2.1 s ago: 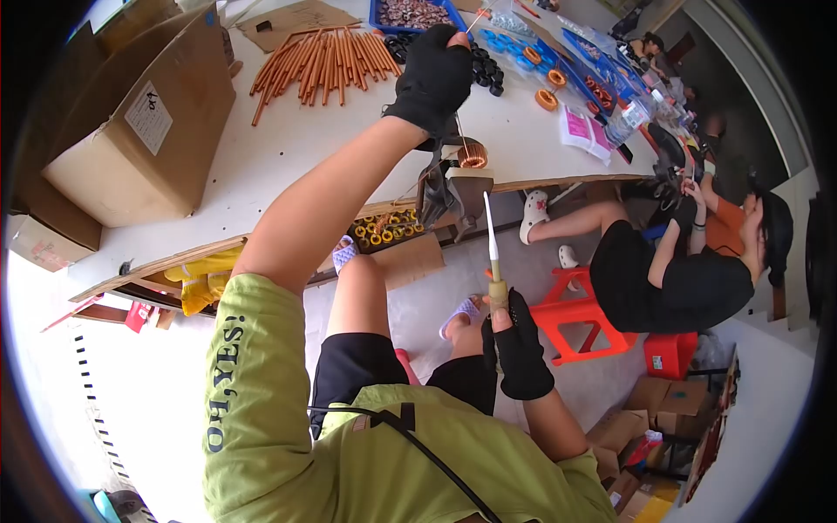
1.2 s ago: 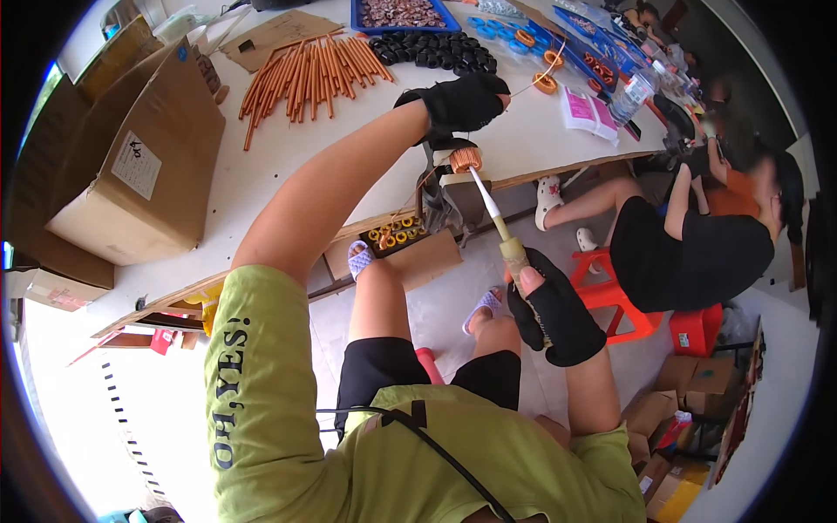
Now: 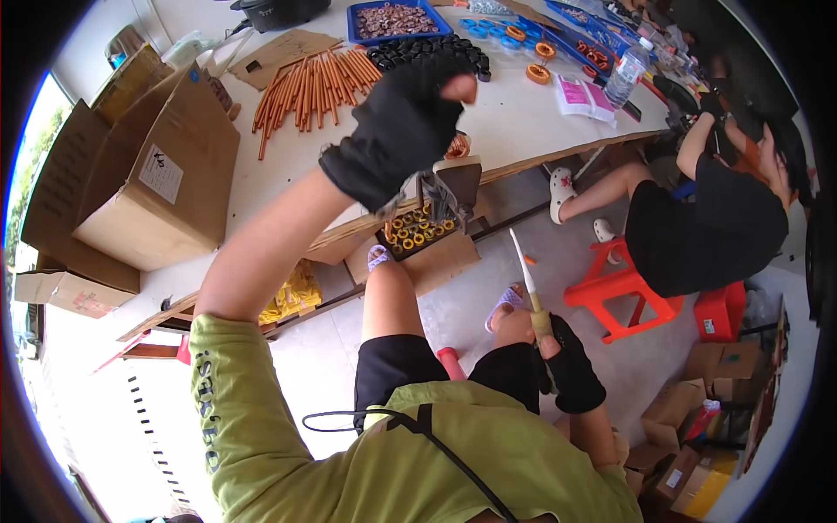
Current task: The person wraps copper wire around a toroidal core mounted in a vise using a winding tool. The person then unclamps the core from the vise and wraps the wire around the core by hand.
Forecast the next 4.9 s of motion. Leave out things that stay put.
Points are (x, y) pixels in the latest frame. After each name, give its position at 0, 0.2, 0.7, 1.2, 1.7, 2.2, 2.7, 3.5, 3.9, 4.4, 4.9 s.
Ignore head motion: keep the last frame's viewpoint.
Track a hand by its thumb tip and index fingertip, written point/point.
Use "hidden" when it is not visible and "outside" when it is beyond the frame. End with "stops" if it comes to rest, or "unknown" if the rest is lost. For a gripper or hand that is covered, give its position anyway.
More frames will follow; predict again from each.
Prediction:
winding hook tool with tan handle: (539, 318) (513, 270) (491, 247) (549, 365) (548, 347) (489, 250) (492, 222) (521, 310) (489, 277) (476, 283) (484, 246)
copper wire with coiled end: (462, 64) (458, 32) (473, 70) (470, 68) (466, 66) (462, 64) (467, 89) (556, 134) (508, 72) (555, 106) (474, 77)
left hand: (474, 88)/(467, 102) (447, 40)/(445, 52) (460, 76)/(456, 75) (447, 129)/(470, 108) (535, 158)/(527, 154) (453, 69)/(448, 66) (459, 97)/(452, 95) (532, 130)/(536, 124) (502, 77)/(503, 69) (528, 92)/(546, 96) (468, 81)/(466, 75)
right hand: (538, 341)/(530, 325) (511, 299)/(507, 290) (504, 265)/(479, 275) (570, 360)/(551, 366) (561, 365)/(541, 357) (502, 269)/(482, 275) (514, 235)/(488, 253) (516, 338)/(516, 319) (494, 295)/(482, 287) (482, 303)/(477, 287) (499, 265)/(468, 274)

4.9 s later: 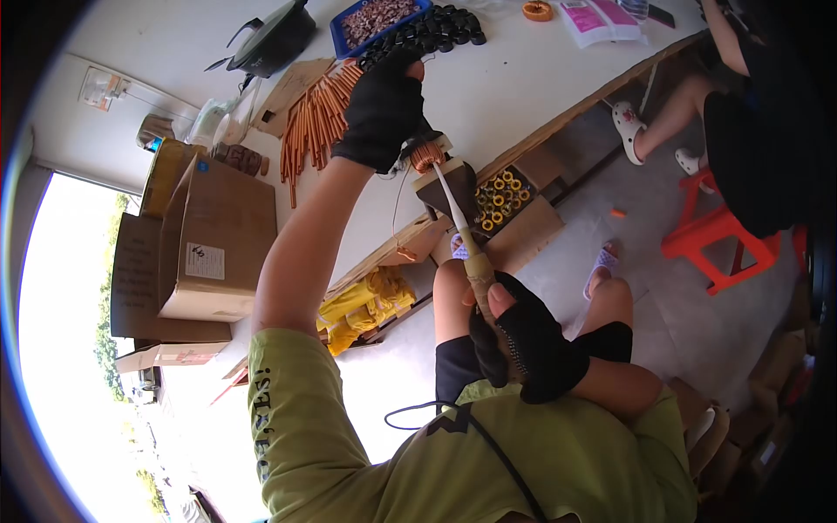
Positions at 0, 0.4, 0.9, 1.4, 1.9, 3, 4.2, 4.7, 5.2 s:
winding hook tool with tan handle: (479, 267) (525, 294) (612, 307) (556, 286) (540, 290) (525, 327) (740, 315) (650, 222) (466, 119)
copper wire with coiled end: (426, 60) (444, 176) (448, 180) (440, 137) (433, 139) (401, 223) (387, 255) (390, 255) (395, 252)
left hand: (420, 69)/(420, 62) (392, 108)/(397, 110) (479, 235)/(496, 224) (476, 96)/(473, 100) (464, 94)/(458, 101) (394, 168)/(402, 140) (410, 165)/(411, 140) (448, 162)/(460, 141) (455, 118)/(448, 99)
right hand: (493, 290)/(469, 299) (543, 316)/(528, 335) (605, 314)/(598, 312) (549, 313)/(553, 288) (529, 326)/(538, 290) (538, 313)/(509, 321) (745, 326)/(727, 314) (494, 124)/(491, 111) (497, 149)/(497, 121)

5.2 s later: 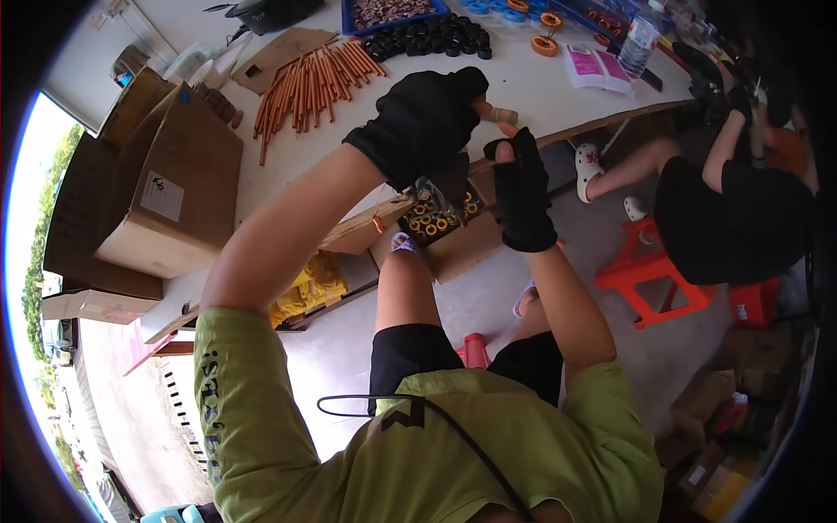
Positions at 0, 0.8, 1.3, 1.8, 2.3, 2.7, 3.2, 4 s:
winding hook tool with tan handle: (492, 114) (456, 118) stops
copper-wound toroidal core: hidden (442, 132) (447, 135) (458, 133) (447, 108) (443, 122) (441, 121) (489, 259)
copper wire with coiled end: (378, 222) hidden hidden (330, 218) (311, 62) hidden hidden (494, 170)
left hand: (470, 112)/(470, 94) (443, 152)/(433, 117) (438, 142)/(437, 133) (456, 125)/(452, 111) (370, 119)/(396, 133) (402, 128)/(414, 99) (420, 126)/(423, 126) (485, 309)/(490, 250)
right hand: (499, 149)/(502, 126) (454, 199)/(469, 181) (492, 175)/(491, 146) (464, 192)/(454, 159) (456, 129)/(455, 97) (453, 125)/(455, 102) (442, 127)/(443, 110) (509, 276)/(475, 259)

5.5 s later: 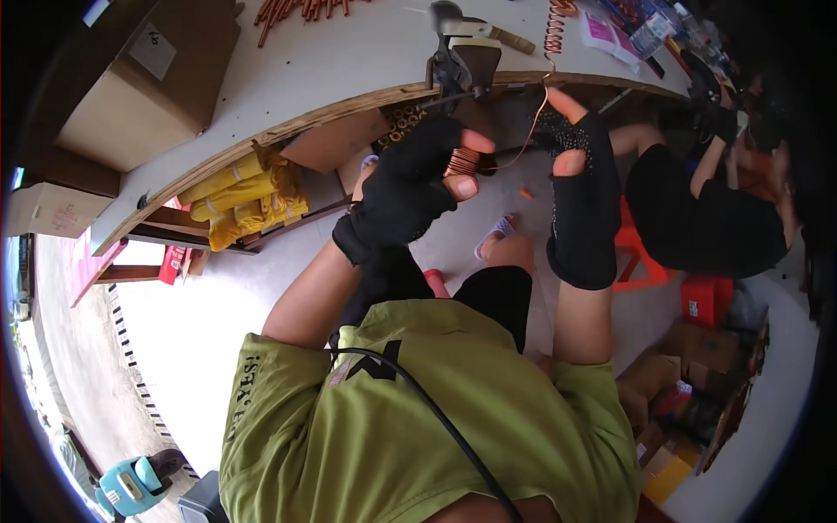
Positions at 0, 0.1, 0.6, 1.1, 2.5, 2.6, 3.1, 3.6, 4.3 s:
copper-wound toroidal core: (463, 162) (467, 143) (521, 78) (513, 17) (483, 24) (482, 23) (481, 29) (484, 28) (488, 15)
copper wire with coiled end: (543, 98) (565, 58) outside hidden hidden hidden hidden hidden (384, 8)
metal vise handle rod: (442, 101) hidden hidden hidden (448, 113) (460, 112) (438, 76) (424, 86) hidden
left hand: (479, 191)/(478, 143) (479, 167)/(476, 113) (525, 100)/(514, 54) (477, 20)/(495, 1) (490, 30)/(478, 21) (490, 30)/(476, 20) (475, 36)/(478, 15) (484, 28)/(477, 15) (377, 85)/(362, 83)
right hand: (556, 148)/(552, 99) (528, 161)/(532, 109) (529, 91)/(533, 52) (516, 26)/(513, 12) (457, 119)/(437, 114) (482, 118)/(472, 115) (478, 77)/(480, 62) (398, 132)/(396, 125) (386, 135)/(388, 119)

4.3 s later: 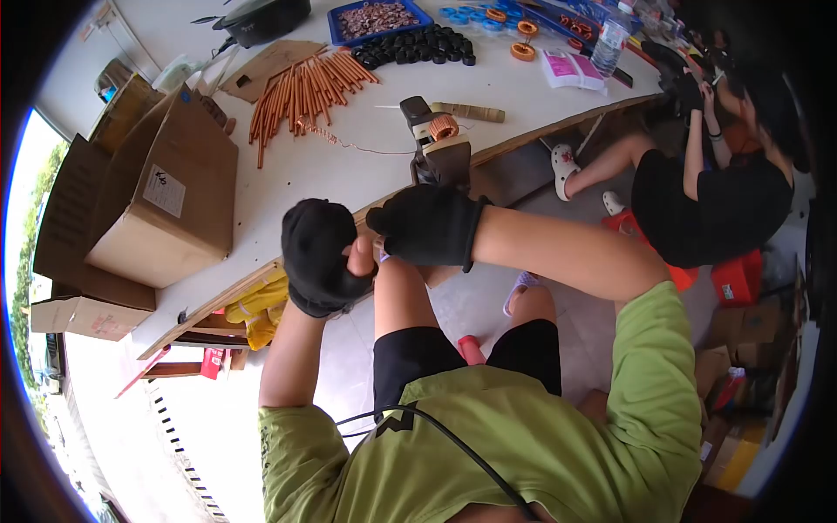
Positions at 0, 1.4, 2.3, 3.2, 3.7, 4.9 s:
winding hook tool with tan handle: (445, 109) (445, 109) (435, 106) (466, 136) (553, 130) (541, 135)
copper wire with coiled end: (353, 148) (351, 120) (334, 157) (521, 244) (527, 198) (503, 194)
metal vise handle rod: hidden (479, 210) (515, 189) (515, 189) hidden hidden
left hand: (366, 224)/(354, 222) (454, 137)/(456, 122) (329, 147)/(371, 155) (504, 222)/(502, 198) (467, 181)/(468, 157) (458, 184)/(461, 157)
right hand: (388, 249)/(387, 233) (518, 109)/(510, 140) (456, 119)/(442, 99) (453, 166)/(457, 165) (526, 155)/(527, 147) (535, 150)/(535, 131)

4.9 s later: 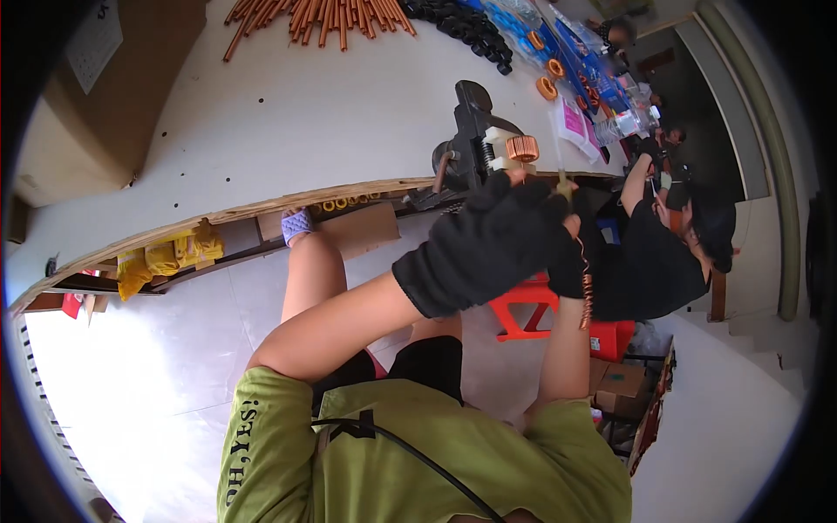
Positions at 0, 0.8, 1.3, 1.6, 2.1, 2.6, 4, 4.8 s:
winding hook tool with tan handle: (565, 191) (506, 121) stops
copper-wound toroidal core: (522, 149) (525, 152) (532, 152) (521, 144) (524, 147) (528, 151) (494, 358) (486, 321)
copper wire with coiled end: (585, 268) (578, 199) (616, 196) (617, 162) (613, 166) (620, 193) (569, 338) (571, 335)
left hand: (537, 230)/(570, 213) (535, 176)/(552, 134) (540, 169)/(568, 125) (530, 164)/(533, 116) (519, 173)/(507, 133) (516, 175)/(516, 131) (506, 381)/(507, 358) (505, 349)/(496, 316)
right hand: (560, 205)/(568, 188) (520, 201)/(486, 166) (556, 187)/(574, 152) (554, 171)/(560, 155) (556, 171)/(553, 167) (564, 191)/(558, 180) (551, 363)/(537, 363) (612, 327)/(596, 289)

